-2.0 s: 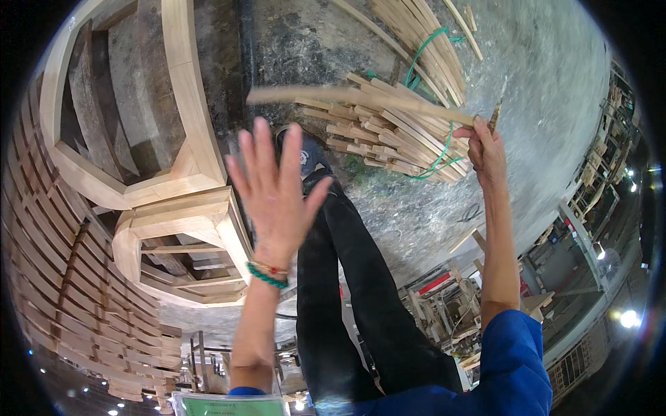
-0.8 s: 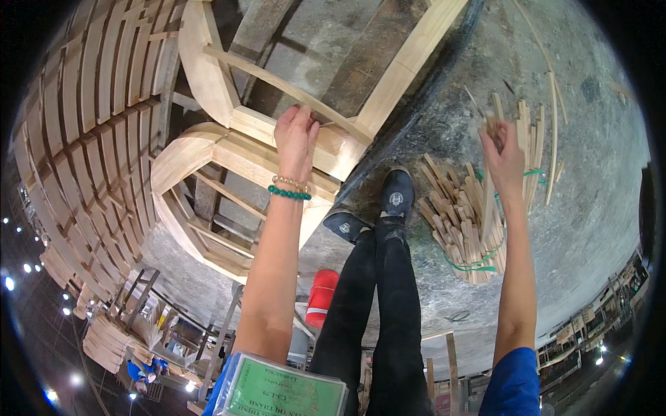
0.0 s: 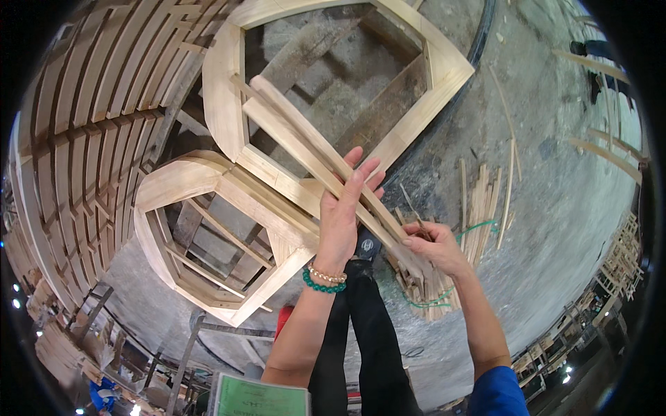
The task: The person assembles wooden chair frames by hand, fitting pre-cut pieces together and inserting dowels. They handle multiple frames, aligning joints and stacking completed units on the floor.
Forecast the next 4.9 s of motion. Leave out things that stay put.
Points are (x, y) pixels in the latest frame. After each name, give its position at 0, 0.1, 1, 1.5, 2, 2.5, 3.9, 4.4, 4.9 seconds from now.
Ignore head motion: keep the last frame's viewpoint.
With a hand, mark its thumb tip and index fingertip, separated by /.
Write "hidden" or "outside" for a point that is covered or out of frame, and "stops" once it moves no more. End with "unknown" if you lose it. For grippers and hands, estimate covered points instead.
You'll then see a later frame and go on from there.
thin wooden slat: (286, 124) (286, 124) (280, 117) (303, 123) (307, 118) stops
thin wooden slat: (335, 161) (328, 131) (379, 58) stops
thin wooden slat: (331, 181) (324, 179) (286, 270) (293, 275) (339, 242) hidden hidden hidden hidden
slim knife: (415, 215) (413, 191) hidden hidden hidden hidden hidden outside outside
left hand: (355, 170)/(354, 151) (341, 167)/(333, 145) (294, 256)/(296, 236) (293, 258)/(299, 239) (325, 272)/(337, 255) (297, 327)/(301, 314) outside outside outside
right hand: (406, 237)/(402, 224) (398, 213)/(397, 204) (321, 151)/(317, 131) (327, 144)/(331, 121) (382, 298)/(383, 281) (465, 320)/(468, 309) outside outside outside

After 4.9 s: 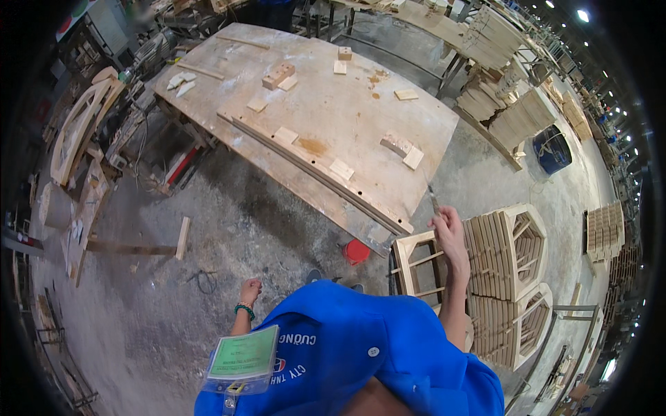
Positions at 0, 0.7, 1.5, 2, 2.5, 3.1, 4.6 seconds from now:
slim knife: (434, 204) (422, 212) (394, 213) (382, 196) (384, 193) stops
left hand: (262, 278)/(263, 278) (298, 342)/(294, 342) unknown
right hand: (436, 218)/(436, 211) (426, 230)/(426, 219) (402, 231)/(404, 220) (397, 203)/(397, 203) (379, 194)/(377, 187) (377, 352)/(376, 341) (372, 278)/(372, 269)

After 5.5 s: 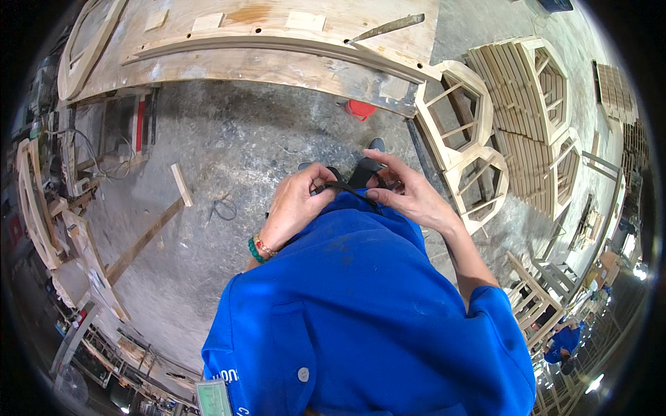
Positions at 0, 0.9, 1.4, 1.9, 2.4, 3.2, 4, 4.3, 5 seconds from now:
left hand: (332, 192)/(330, 181) (352, 204)/(349, 200) (358, 211)/(350, 206) (396, 213)/(391, 208) (371, 210)/(367, 202) (339, 210)/(336, 204) (371, 220)/(364, 215) (356, 220)/(349, 216) (275, 217)/(287, 213)
right hand: (376, 190)/(372, 152) (399, 157)/(393, 132) (419, 173)/(411, 150) (417, 165)/(408, 138) (424, 168)/(416, 145) (417, 158)/(406, 135) (424, 167)/(413, 144) (412, 165)/(402, 141) (328, 180)/(317, 149)

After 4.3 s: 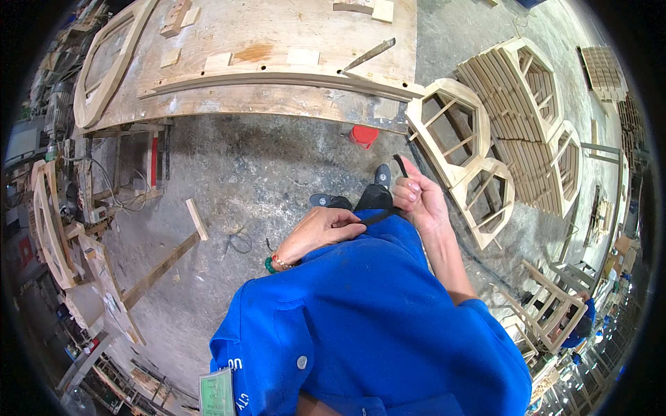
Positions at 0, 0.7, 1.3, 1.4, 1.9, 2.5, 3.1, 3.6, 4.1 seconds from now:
polygonal wooden chair frame: (110, 58) (110, 58) (110, 58) (110, 58) (110, 58) (110, 58) (120, 62) (95, 50) (65, 66)
left hand: (363, 232)/(357, 231) (289, 236)/(300, 234) (200, 191)/(209, 197) (177, 182)/(187, 189) (117, 154)/(125, 152) (77, 106)/(82, 103) (95, 67)/(92, 66) (60, 82)/(61, 82) unknown
right hand: (410, 178)/(399, 158) (334, 198)/(323, 172) (256, 78)/(253, 76) (232, 54)/(229, 61) (135, 27)/(120, 51) (130, 27)/(122, 44) (147, 33)/(153, 37) (119, 21)/(132, 23) unknown

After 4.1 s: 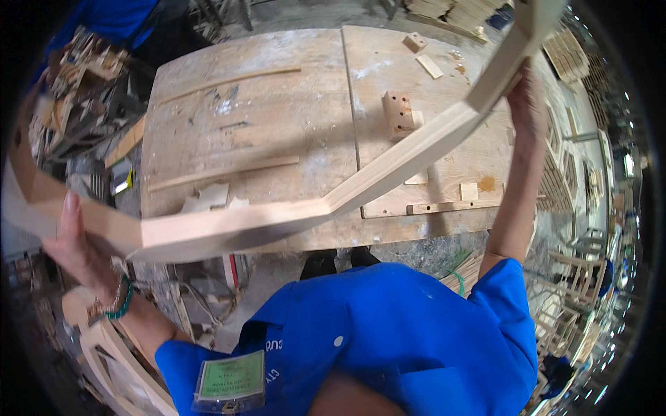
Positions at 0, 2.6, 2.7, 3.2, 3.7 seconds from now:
polygonal wooden chair frame: (271, 135) (386, 166) (371, 134) (473, 257) (525, 346)
white foam piece: hidden hidden (153, 390) (182, 333) hidden
left hand: (70, 203)/(62, 197) (161, 410)/(157, 411) (148, 411)/(146, 411) outside/(143, 402) unknown

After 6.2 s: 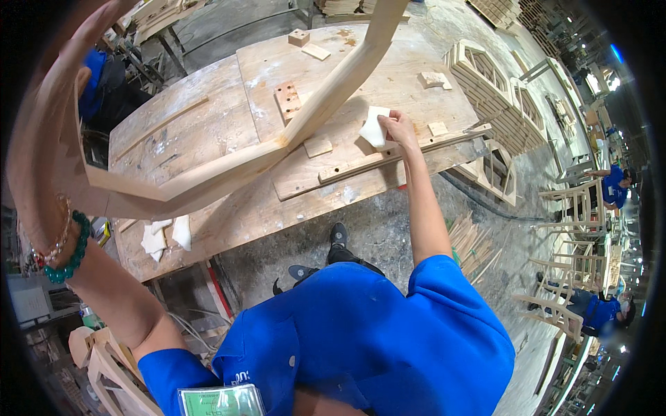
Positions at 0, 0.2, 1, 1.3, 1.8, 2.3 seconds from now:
polygonal wooden chair frame: hidden (226, 67) (229, 69) (229, 64) (247, 37) (264, 46)

